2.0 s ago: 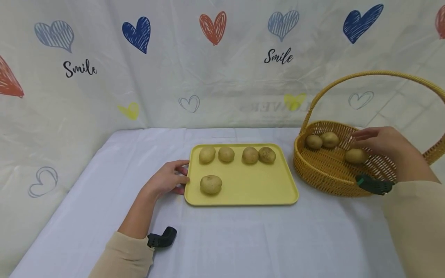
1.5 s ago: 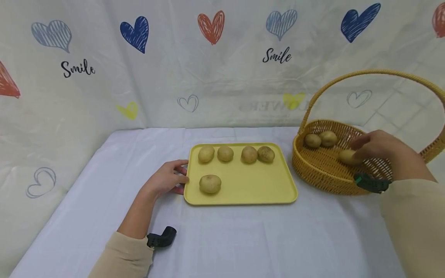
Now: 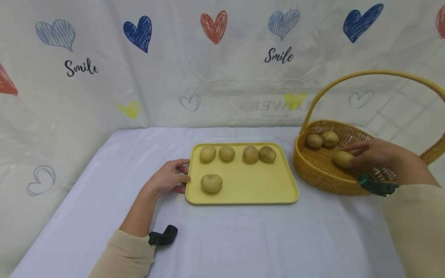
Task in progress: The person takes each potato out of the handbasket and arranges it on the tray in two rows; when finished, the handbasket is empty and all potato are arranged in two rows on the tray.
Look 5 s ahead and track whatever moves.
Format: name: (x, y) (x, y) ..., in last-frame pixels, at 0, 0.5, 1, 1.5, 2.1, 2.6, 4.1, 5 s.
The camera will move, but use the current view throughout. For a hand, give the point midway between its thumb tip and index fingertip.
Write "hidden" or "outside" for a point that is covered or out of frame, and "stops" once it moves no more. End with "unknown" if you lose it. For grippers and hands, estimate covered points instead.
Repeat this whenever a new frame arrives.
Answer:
yellow-brown potato: (344, 159) (340, 151) (335, 143) (332, 137) (323, 133) (312, 132) (269, 151) (254, 161)
right hand: (350, 159) (348, 149) (343, 141) (339, 135) (328, 132) (317, 130) (274, 151) (259, 162)

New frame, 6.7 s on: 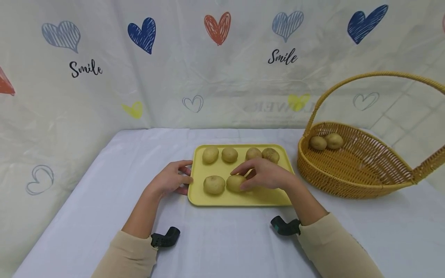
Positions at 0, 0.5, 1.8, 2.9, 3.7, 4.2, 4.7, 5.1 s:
right hand: (243, 183) (244, 183) (250, 176) (261, 165) (282, 150) (293, 144) (313, 135) (326, 130)

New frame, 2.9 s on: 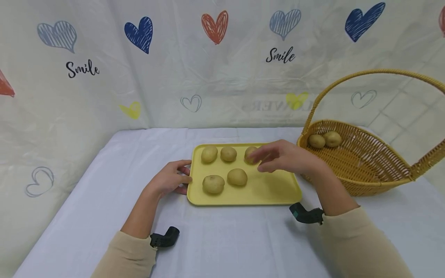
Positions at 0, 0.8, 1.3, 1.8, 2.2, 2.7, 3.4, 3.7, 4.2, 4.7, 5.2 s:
right hand: (260, 164) (280, 149) (291, 142) (311, 134) (324, 129) (338, 123) (343, 126) (342, 131) (338, 138) (337, 142) (336, 143)

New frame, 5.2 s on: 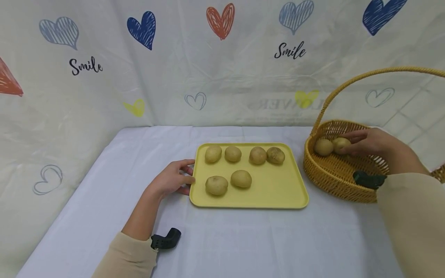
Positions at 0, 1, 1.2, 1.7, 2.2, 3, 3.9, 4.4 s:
yellow-brown potato: (341, 145) (344, 132) (345, 130) (341, 129) (333, 128) (316, 140) (294, 151) (280, 162)
right hand: (349, 144) (352, 130) (351, 127) (347, 126) (339, 126) (322, 139) (299, 151) (286, 162)

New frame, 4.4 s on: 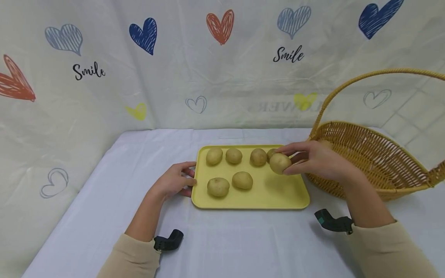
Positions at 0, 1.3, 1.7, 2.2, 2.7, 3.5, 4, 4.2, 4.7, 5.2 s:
yellow-brown potato: (280, 163) (266, 184) (266, 184) (262, 185) stops
right hand: (285, 163) (272, 184) (272, 184) (273, 183) (278, 174) (284, 165) (297, 153) (305, 149) (323, 142) (337, 130)

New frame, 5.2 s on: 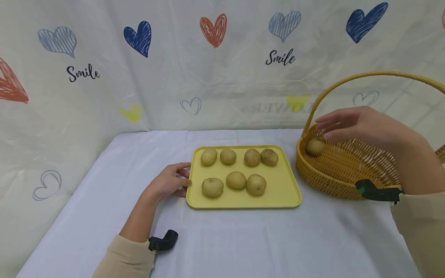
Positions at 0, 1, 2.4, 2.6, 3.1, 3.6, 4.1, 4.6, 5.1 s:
yellow-brown potato: (315, 147) (315, 147) (313, 146) (313, 145) (318, 140) (319, 131) (323, 129) (323, 130) (317, 134)
right hand: (327, 131) (329, 131) (321, 146) (321, 145) (326, 139) (329, 131) (334, 127) (334, 129) (328, 134)

